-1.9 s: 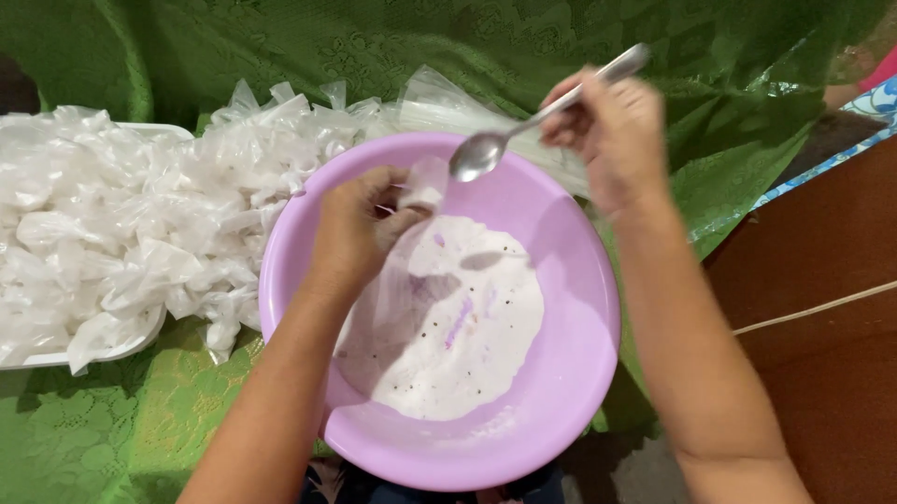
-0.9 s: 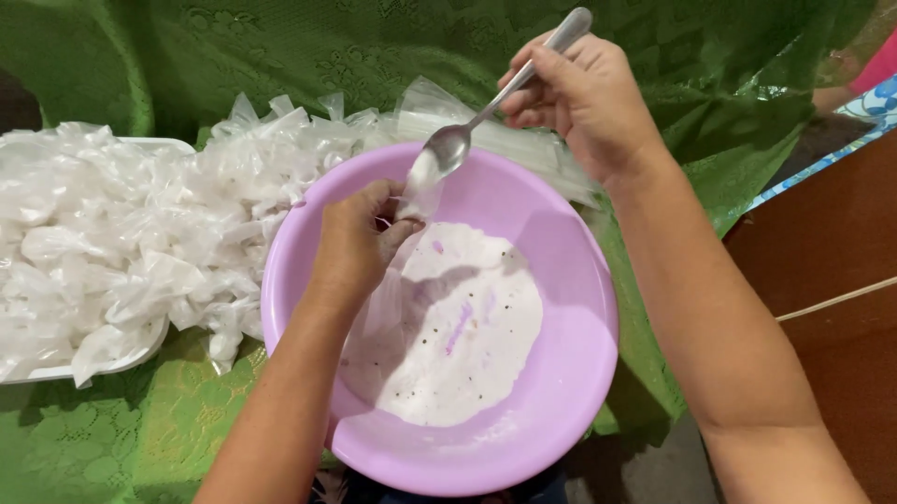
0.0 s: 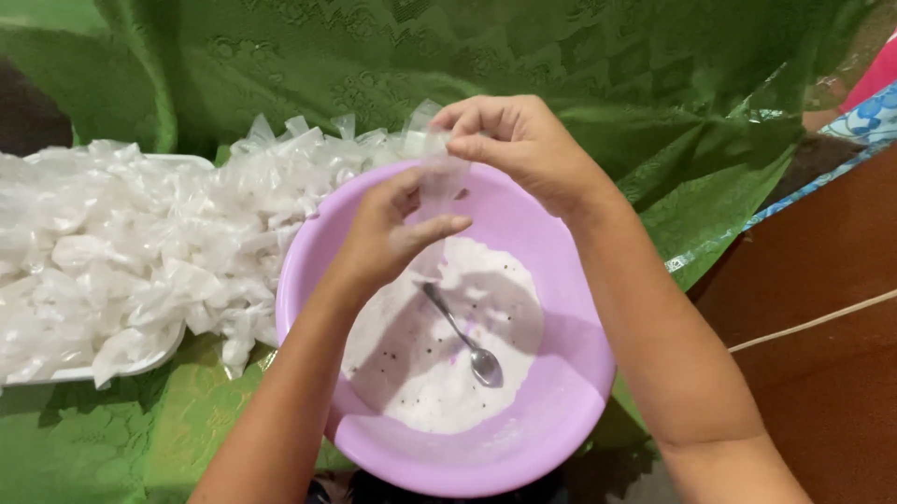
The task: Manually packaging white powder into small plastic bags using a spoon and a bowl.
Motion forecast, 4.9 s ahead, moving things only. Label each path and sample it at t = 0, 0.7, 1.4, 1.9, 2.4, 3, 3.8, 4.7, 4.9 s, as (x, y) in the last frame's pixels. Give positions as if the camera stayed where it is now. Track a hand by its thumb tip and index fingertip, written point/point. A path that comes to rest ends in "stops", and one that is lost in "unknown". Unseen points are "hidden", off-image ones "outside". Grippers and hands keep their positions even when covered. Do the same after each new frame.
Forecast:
metal spoon: (462, 336) (462, 336) (462, 336) (462, 336) (462, 336) (462, 336) (463, 328) (470, 226) (515, 191)
small clear plastic bag: (436, 203) (455, 196) (445, 223) (444, 207) (333, 119) hidden hidden hidden hidden
small clear plastic bag: hidden hidden hidden hidden (517, 162) (515, 188) (384, 296) (410, 307) (426, 286)
left hand: (484, 230)/(468, 174) (446, 220)/(431, 228) (447, 226)/(452, 216) (445, 218)/(437, 214) (367, 134)/(338, 100) (459, 205)/(451, 121) (411, 232)/(393, 205) (431, 241)/(428, 183) (455, 213)/(456, 151)
right hand: (447, 150)/(450, 151) (482, 163)/(475, 175) (452, 211)/(456, 201) (455, 215)/(461, 214) (566, 157)/(548, 150) (520, 174)/(520, 172) (439, 296)/(433, 270) (481, 210)/(467, 216) (536, 164)/(520, 171)

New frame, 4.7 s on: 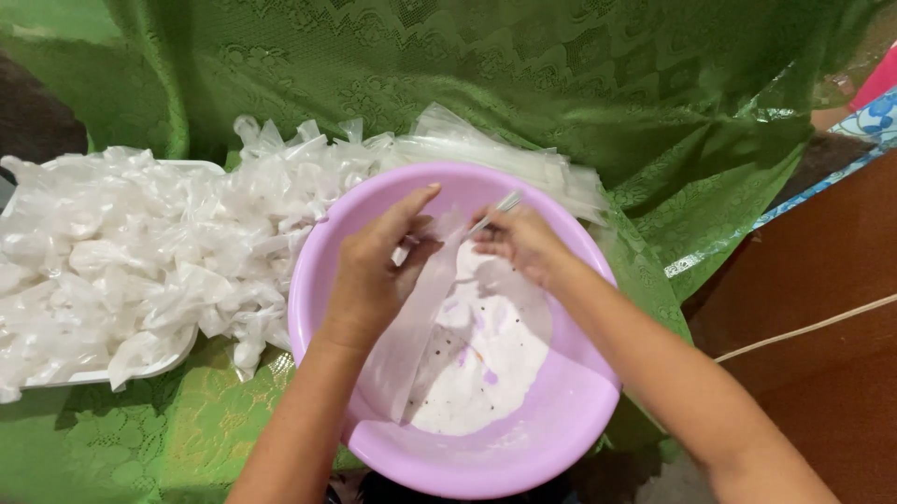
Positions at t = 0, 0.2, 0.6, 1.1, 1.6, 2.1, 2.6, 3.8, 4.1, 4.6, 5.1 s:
metal spoon: (476, 227) (521, 191) (565, 189) (594, 161) (584, 165) (569, 156) (538, 128) (526, 145) (506, 177) (509, 182) (467, 252)
small clear plastic bag: (418, 308) (434, 287) (444, 281) (462, 272) (459, 278) (459, 279) (449, 272) (434, 268) (418, 275) (403, 282) (416, 292)
left hand: (438, 242)/(435, 184) (461, 214)/(462, 153) (451, 250)/(467, 198) (467, 241)/(490, 189) (465, 243)/(485, 191) (466, 244)/(483, 190) (467, 233)/(456, 173) (437, 218)/(435, 171) (447, 222)/(431, 177) (410, 241)/(409, 228) (397, 265)/(397, 257)
right hand: (487, 210)/(473, 217) (541, 164)/(525, 171) (595, 159)/(584, 167) (632, 121)/(624, 127) (613, 121)/(608, 132) (590, 112)/(588, 125) (536, 78)/(539, 97) (538, 109)/(522, 124) (513, 147)/(504, 160) (524, 139)/(511, 152) (481, 221)/(470, 228)

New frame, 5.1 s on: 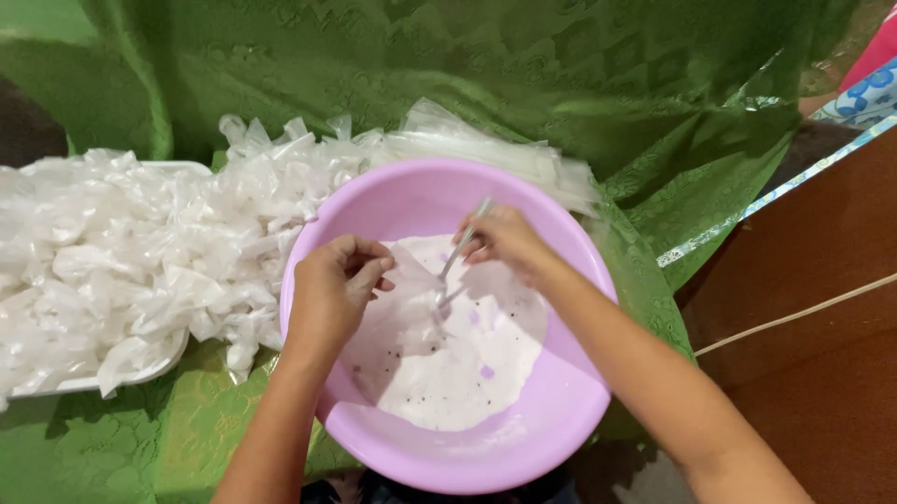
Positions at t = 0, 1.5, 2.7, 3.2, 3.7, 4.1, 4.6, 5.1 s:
metal spoon: (457, 252) (529, 179) (511, 230) (507, 202) (476, 202) (468, 186) (496, 233) (493, 334)
small clear plastic bag: (406, 294) (430, 277) (403, 275) (404, 282) (404, 279) (405, 275) (395, 280) (425, 226)
left hand: (386, 267)/(386, 259) (441, 264)/(436, 237) (406, 277)/(399, 234) (404, 295)/(398, 250) (401, 297)/(395, 249) (400, 295)/(380, 222) (396, 285)/(372, 216) (411, 213)/(377, 163)
right hand: (471, 220)/(460, 227) (572, 131)/(561, 142) (516, 193)/(515, 202) (536, 156)/(527, 165) (495, 169)/(487, 174) (507, 155)/(489, 161) (495, 187)/(492, 196) (447, 170)/(445, 179)

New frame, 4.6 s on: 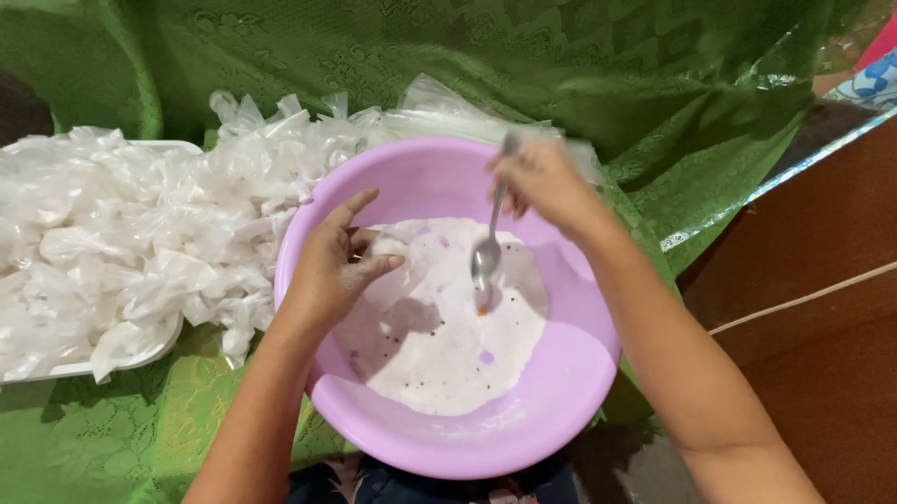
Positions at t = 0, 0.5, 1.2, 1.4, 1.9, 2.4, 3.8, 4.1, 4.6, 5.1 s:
metal spoon: (496, 213) (493, 316) stops
small clear plastic bag: (392, 260) (421, 201) (466, 173) (456, 172) (471, 176) (425, 176) (353, 77) (331, 114) stops
small clear plastic bag: hidden hidden hidden hidden hidden hidden (525, 142) (510, 134) (494, 196) (411, 241)
left hand: (394, 265)/(369, 194) (409, 191)/(374, 138) (449, 248)/(416, 165) (498, 179)/(488, 161) (458, 202)/(446, 198) (433, 141)/(432, 135) (381, 85)/(354, 65) (434, 131)/(413, 106) (478, 142)/(464, 153) (444, 200)/(420, 186)
right hand: (496, 165)/(492, 174) (446, 145)/(444, 155) (485, 118)/(479, 119) (480, 97)/(480, 98) (471, 147)/(459, 158) (431, 221)/(439, 220) (588, 156)/(580, 161) (572, 139)/(573, 131) (511, 245)/(517, 217) (464, 294)/(463, 272)

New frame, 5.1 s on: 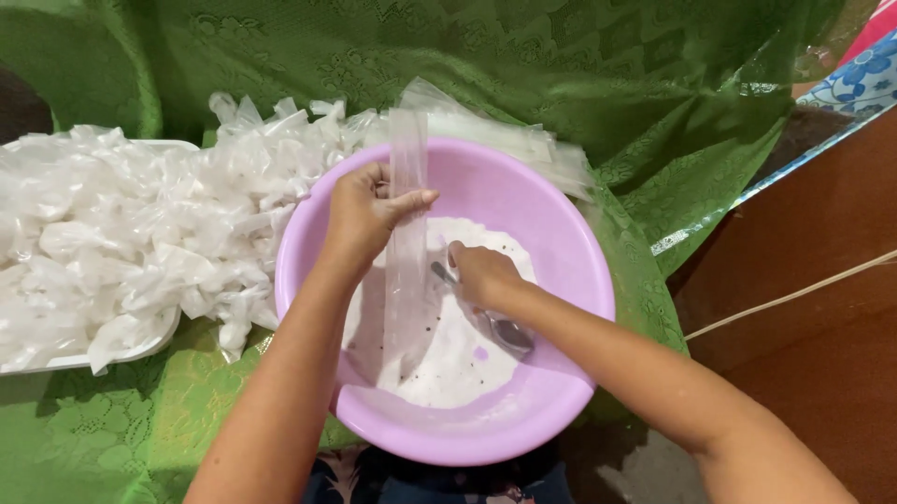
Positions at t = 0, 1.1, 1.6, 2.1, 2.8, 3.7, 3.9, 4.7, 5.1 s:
metal spoon: (482, 311) (559, 137) (541, 112) (500, 110) (440, 209) (527, 95) (496, 260) (468, 306) (468, 306)
small clear plastic bag: (406, 238) (408, 237) (406, 242) (406, 246) (399, 229) (399, 231) (408, 223) (461, 133) (460, 167)
left hand: (439, 198)/(415, 185) (449, 214)/(431, 189) (449, 219)/(435, 191) (450, 211)/(438, 199) (435, 198)/(420, 172) (434, 198)/(423, 175) (435, 196)/(423, 175) (457, 167)/(472, 185) (433, 178)/(423, 202)
right hand: (458, 294)/(458, 272) (593, 91)/(585, 104) (576, 66)/(569, 72) (521, 56)/(512, 72) (457, 181)/(450, 185) (554, 31)/(545, 43) (485, 221)/(472, 226) (509, 59)/(496, 53) (504, 132)/(491, 148)

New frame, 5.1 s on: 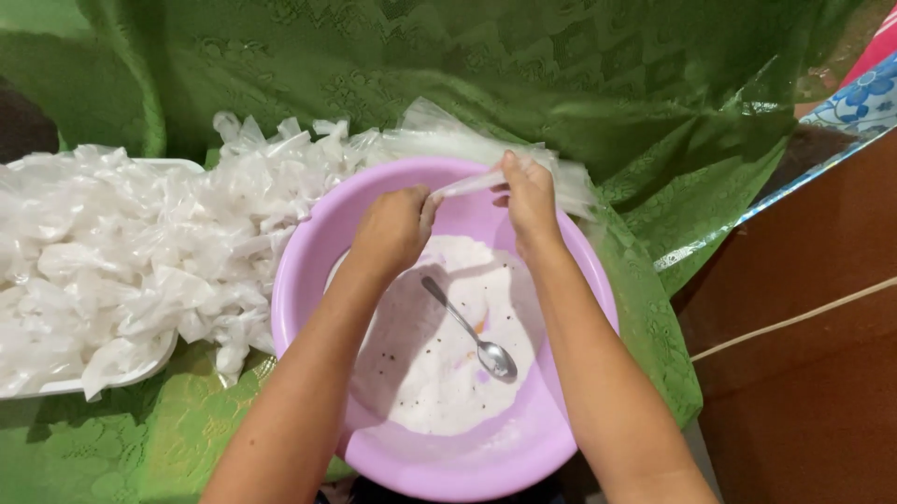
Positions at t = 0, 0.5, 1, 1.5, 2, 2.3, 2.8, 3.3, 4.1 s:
small clear plastic bag: (462, 188) (428, 203) (424, 228) (429, 224) (418, 200) (428, 210) (222, 273) (245, 247) hidden
small clear plastic bag: hidden hidden hidden hidden hidden hidden (501, 152) (483, 145) (396, 264)
left hand: (436, 200)/(425, 223) (376, 186)/(385, 187) (410, 206)/(424, 191) (434, 227)/(437, 223) (425, 200)/(423, 192) (435, 197)/(435, 208) (252, 256)/(218, 267) (250, 260)/(237, 255) (422, 193)/(415, 189)
right hand: (507, 153)/(494, 169) (479, 198)/(483, 207) (436, 254)/(436, 247) (436, 206)/(438, 203) (424, 215)/(427, 215) (440, 205)/(440, 205) (566, 157)/(554, 154) (535, 133)/(543, 124) (467, 326)/(461, 322)

